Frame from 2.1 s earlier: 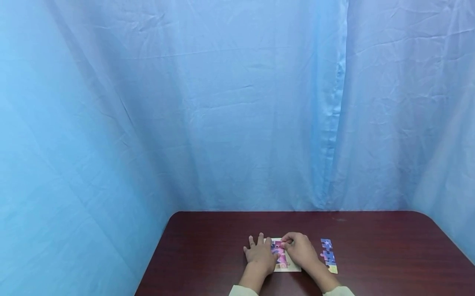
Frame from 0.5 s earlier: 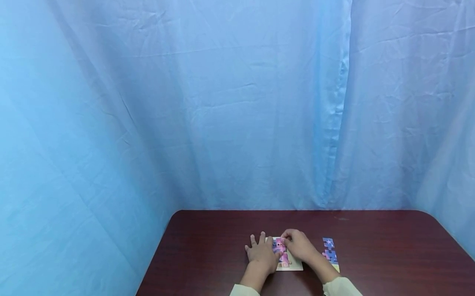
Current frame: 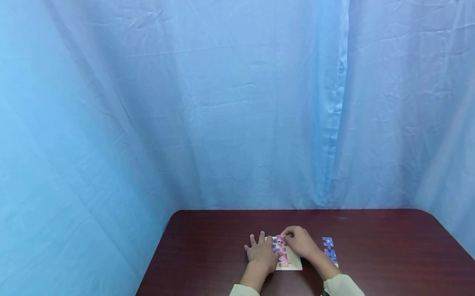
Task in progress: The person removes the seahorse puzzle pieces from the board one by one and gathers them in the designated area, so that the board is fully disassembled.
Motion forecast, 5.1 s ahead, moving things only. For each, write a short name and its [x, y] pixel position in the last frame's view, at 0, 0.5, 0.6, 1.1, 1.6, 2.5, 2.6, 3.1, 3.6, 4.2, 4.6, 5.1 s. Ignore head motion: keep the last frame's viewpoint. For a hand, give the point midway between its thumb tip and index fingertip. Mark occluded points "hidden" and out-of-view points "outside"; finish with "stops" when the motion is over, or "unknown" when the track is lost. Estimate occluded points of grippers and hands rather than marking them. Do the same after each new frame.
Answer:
pink seahorse head puzzle piece: [280, 240] [286, 238] [288, 239] [300, 239] [310, 238] [315, 240] [315, 240] hidden hidden [314, 240] stops
right hand: [286, 236] [292, 235] [293, 235] [305, 235] [315, 235] [320, 234] [319, 233] [306, 235] [292, 243] [285, 248] stops

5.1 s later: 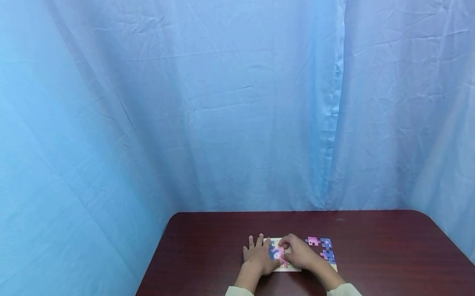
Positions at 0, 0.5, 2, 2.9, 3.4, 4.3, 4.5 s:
pink seahorse body puzzle piece: [281, 252] [281, 251] [284, 244] [291, 241] [296, 244] [316, 252] [316, 254]
right hand: [285, 251] [286, 250] [286, 241] [294, 236] [299, 237] [316, 243] [316, 243]

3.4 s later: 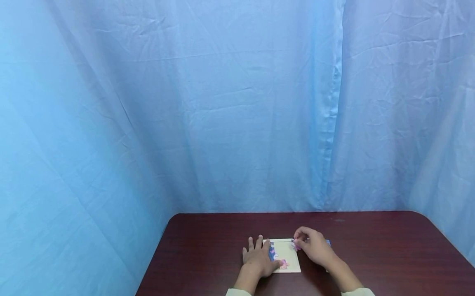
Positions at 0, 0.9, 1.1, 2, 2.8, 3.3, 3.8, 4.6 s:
pink seahorse body puzzle piece: [295, 244] [315, 252] [315, 255] [316, 255] hidden hidden [316, 252] [316, 252]
right hand: [298, 238] [315, 243] [316, 244] [316, 242] [301, 248] [293, 256] [287, 260] [286, 263]

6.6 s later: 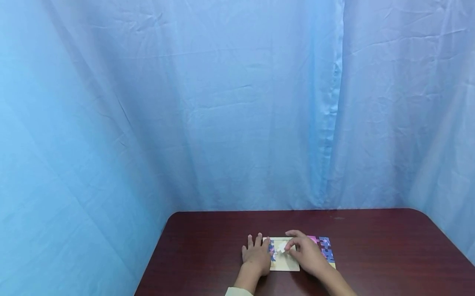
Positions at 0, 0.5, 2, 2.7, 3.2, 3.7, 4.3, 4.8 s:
pink seahorse tail puzzle piece: [281, 251] [285, 249] [309, 260] [316, 263] [316, 264] hidden hidden hidden
right hand: [290, 249] [293, 248] [316, 257] [322, 257] [321, 257] [310, 259] [293, 261] [294, 263]

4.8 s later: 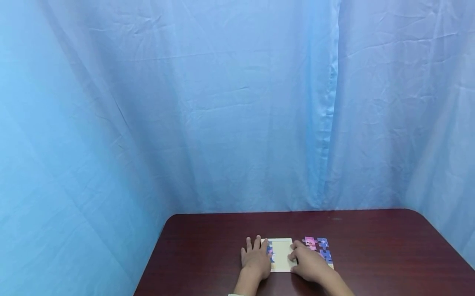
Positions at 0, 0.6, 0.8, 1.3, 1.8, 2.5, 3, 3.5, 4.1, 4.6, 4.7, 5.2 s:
right hand: [292, 264] [293, 265] [293, 265] [293, 264] [285, 254] [280, 250] [274, 245] [273, 248] [274, 242] [270, 243] stops

